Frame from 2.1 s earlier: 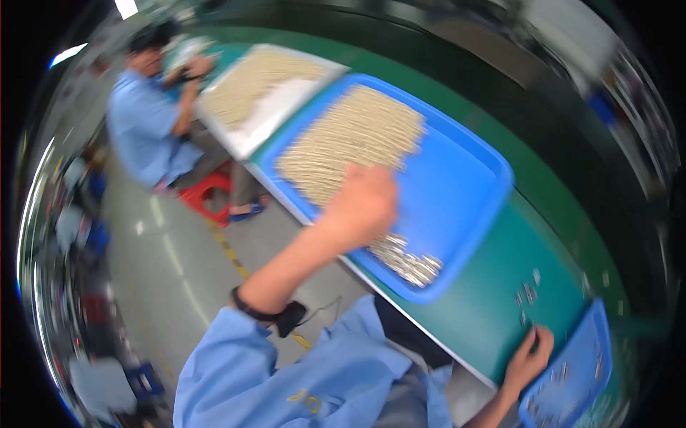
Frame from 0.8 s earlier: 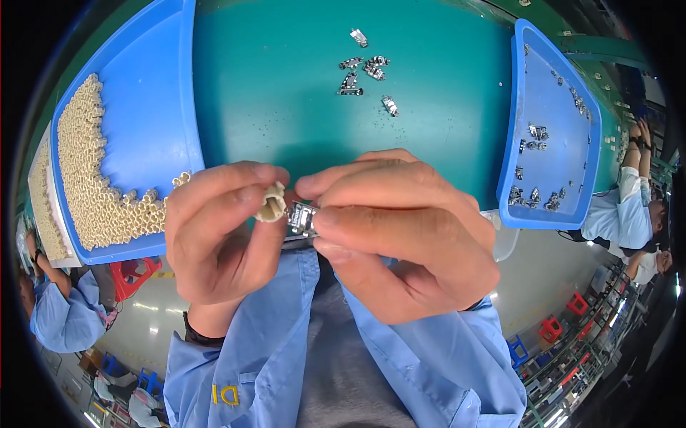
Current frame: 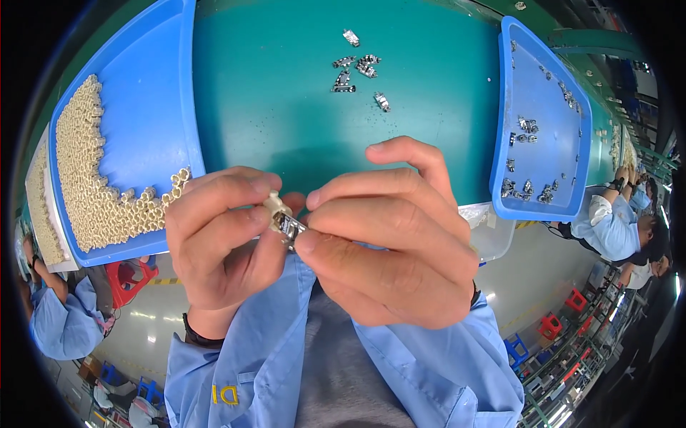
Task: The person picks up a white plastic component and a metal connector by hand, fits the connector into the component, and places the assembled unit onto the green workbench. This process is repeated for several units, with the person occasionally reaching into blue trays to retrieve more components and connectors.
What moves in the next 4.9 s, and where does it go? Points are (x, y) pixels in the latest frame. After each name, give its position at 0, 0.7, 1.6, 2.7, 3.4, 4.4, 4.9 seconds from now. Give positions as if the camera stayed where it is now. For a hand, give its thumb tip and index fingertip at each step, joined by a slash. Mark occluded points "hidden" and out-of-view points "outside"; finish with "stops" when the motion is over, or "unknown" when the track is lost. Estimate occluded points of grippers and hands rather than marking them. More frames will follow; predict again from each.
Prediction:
white plastic component: (277, 208) hidden outside (570, 29) stops
handful of metal connectors: hidden hidden hidden (549, 164) (533, 174) (529, 65) (365, 78)
left hand: (281, 199)/(257, 208) (294, 198)/(264, 192) (273, 227)/(262, 185) (364, 194)/(380, 173) (509, 90)/(522, 92) (280, 155)/(305, 132) (155, 223)/(149, 206)
right hand: (316, 261)/(315, 235) (305, 222)/(295, 200) outside (567, 106)/(577, 110) (507, 194)/(515, 148) (500, 59)/(507, 51) (379, 58)/(378, 51)

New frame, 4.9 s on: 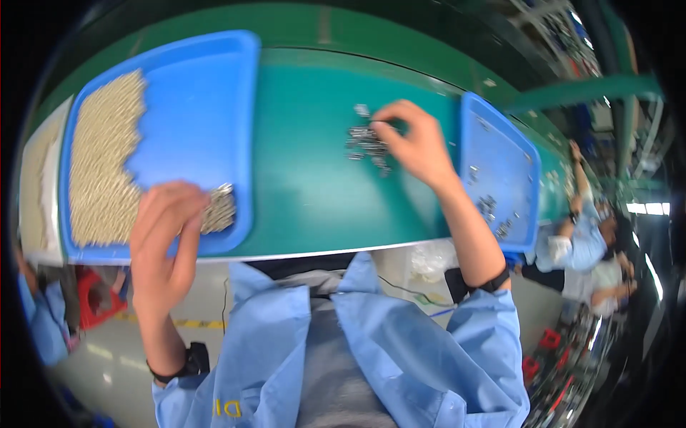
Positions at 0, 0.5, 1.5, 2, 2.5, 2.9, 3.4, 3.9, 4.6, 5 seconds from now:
white plastic component: hidden hidden hidden (315, 198) (339, 233) (340, 240) (337, 212) (310, 35) (337, 40) (337, 40)
metal connector: hidden hidden (327, 174) (328, 187) (373, 242) (358, 241) (337, 213) hidden hidden hidden
metal connector: hidden hidden hidden hidden hidden hidden hidden (374, 165) (387, 162) (393, 161)
left hand: (197, 218)/(200, 199) (218, 195)/(219, 180) (297, 208)/(302, 193) (303, 205)/(306, 191) (342, 233)/(337, 210) (331, 237)/(338, 218) (340, 219)/(333, 197) (303, 43)/(298, 34) (200, 162)/(208, 144) (206, 198)/(216, 183)
right hand: (382, 125)/(381, 120) (401, 135)/(395, 127) (337, 181)/(336, 169) (340, 193)/(350, 189) (361, 261)/(383, 229) (346, 270)/(366, 228) (341, 229)/(357, 194) (383, 175)/(387, 161) (402, 171)/(401, 161) (401, 169)/(401, 161)

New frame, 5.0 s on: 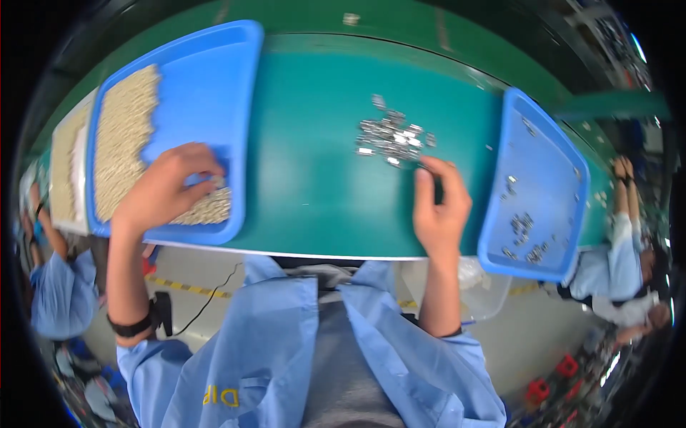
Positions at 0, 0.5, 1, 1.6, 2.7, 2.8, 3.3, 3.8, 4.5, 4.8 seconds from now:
white plastic component: hidden (273, 187) (347, 219) (349, 233) (351, 238) (352, 238) (355, 244) (356, 247) (363, 224) (361, 174)
metal connector: (416, 160) (403, 183) (364, 231) (359, 236) (368, 239) (367, 241) (372, 248) (371, 250) hidden hidden
left hand: (207, 187)/(217, 173) (260, 196)/(271, 176) (333, 224)/(349, 203) (333, 233)/(354, 214) (353, 250)/(364, 217) (351, 249)/(365, 216) (351, 254)/(367, 224) (353, 258)/(371, 226) (355, 235)/(374, 206) (348, 186)/(358, 163)
right hand: (424, 171)/(425, 162) (407, 190)/(410, 174) (359, 241)/(379, 219) (358, 248)/(375, 230) (361, 252)/(384, 231) (362, 252)/(382, 232) (368, 259)/(386, 241) (367, 259)/(385, 243) (361, 231)/(377, 210) (381, 208)/(397, 182)

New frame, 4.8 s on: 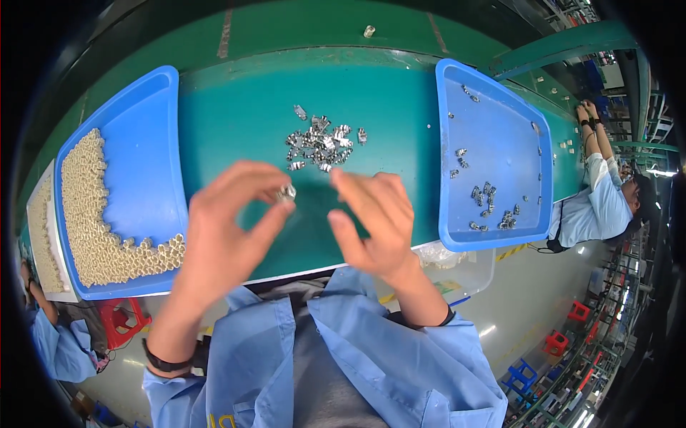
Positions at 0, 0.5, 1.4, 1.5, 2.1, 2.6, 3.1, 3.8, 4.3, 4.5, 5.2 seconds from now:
white plastic component: (286, 194) (282, 31) (341, 43) stops
white plastic component: hidden hidden hidden hidden (149, 211) (150, 205) (198, 252) (242, 267) (241, 227) (240, 125) (276, 36)
metal connector: hidden hidden (342, 169) (342, 170) (349, 174) (340, 174) (268, 261) (251, 275) hidden hidden hidden
metal connector: hidden hidden (348, 160) (348, 160) (348, 160) (348, 160) (348, 160) (348, 160) (348, 160) (349, 164) (353, 177)
left hand: (281, 207)/(283, 183) (277, 43)/(275, 36) (136, 244)/(137, 231) (139, 250)/(141, 237) (140, 216)/(142, 203) (150, 209)/(152, 192) (216, 244)/(187, 232) (244, 263)/(231, 253) (249, 233)/(237, 212) (244, 131)/(241, 111) (281, 39)/(275, 24)
right hand: (320, 219)/(328, 190) (338, 184)/(337, 168) (354, 175)/(353, 169) (353, 175)/(354, 170) (353, 182)/(349, 168) (349, 182)/(346, 172) (278, 265)/(266, 257) (269, 286)/(255, 281) (273, 247)/(246, 222) (346, 192)/(347, 161) (354, 187)/(354, 178)

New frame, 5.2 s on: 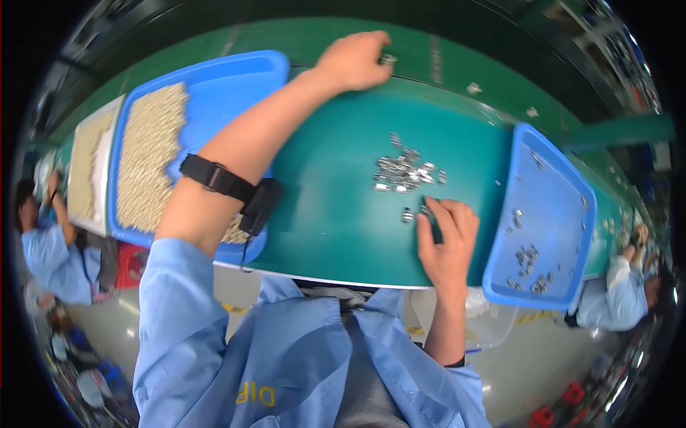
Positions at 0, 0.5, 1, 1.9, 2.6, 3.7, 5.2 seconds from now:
white plastic component: (387, 60) (516, 104) stops
white plastic component: hidden hidden (191, 198) (196, 178) (260, 197) hidden (454, 79)
metal connector: (424, 210) (431, 212) (438, 214) (434, 213) (378, 243) hidden hidden
left hand: (388, 62)/(383, 46) (187, 200)/(191, 191) (181, 204)/(189, 193) (185, 180)/(190, 172) (255, 210)/(257, 194) (345, 248)/(347, 222) (170, 153)/(167, 142)
right hand: (422, 219)/(426, 211) (435, 216)/(434, 208) (445, 218)/(445, 212) (441, 216)/(442, 211) (376, 254)/(392, 244) (349, 262)/(353, 239) (424, 222)/(426, 216)

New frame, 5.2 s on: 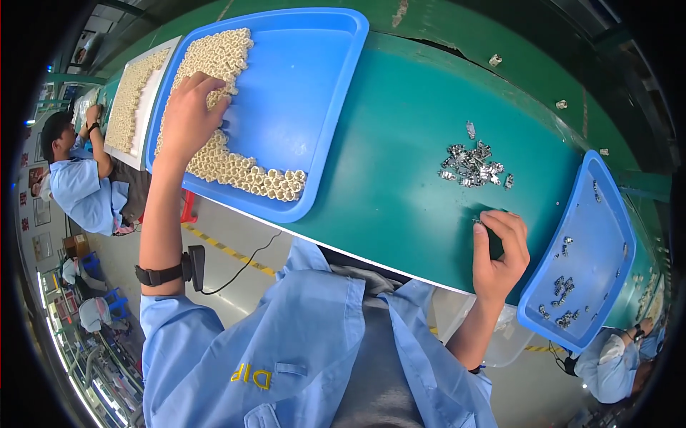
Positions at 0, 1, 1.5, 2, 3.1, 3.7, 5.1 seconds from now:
white plastic component: hidden (402, 191) (397, 234) (387, 257) (537, 62) (565, 97) (565, 97)
metal connector: (477, 220) (415, 211) (429, 252) (414, 269) hidden hidden hidden
left hand: (225, 96)/(223, 86) (376, 196)/(396, 185) (396, 235)/(418, 214) (396, 262)/(422, 244) (478, 54)/(479, 43) (477, 47)/(474, 28) (231, 90)/(228, 84)
right hand: (480, 225)/(485, 219) (412, 222)/(434, 207) (420, 270)/(454, 253) (408, 286)/(435, 274) (466, 202)/(480, 186) (460, 194)/(470, 189) (472, 216)/(479, 207)

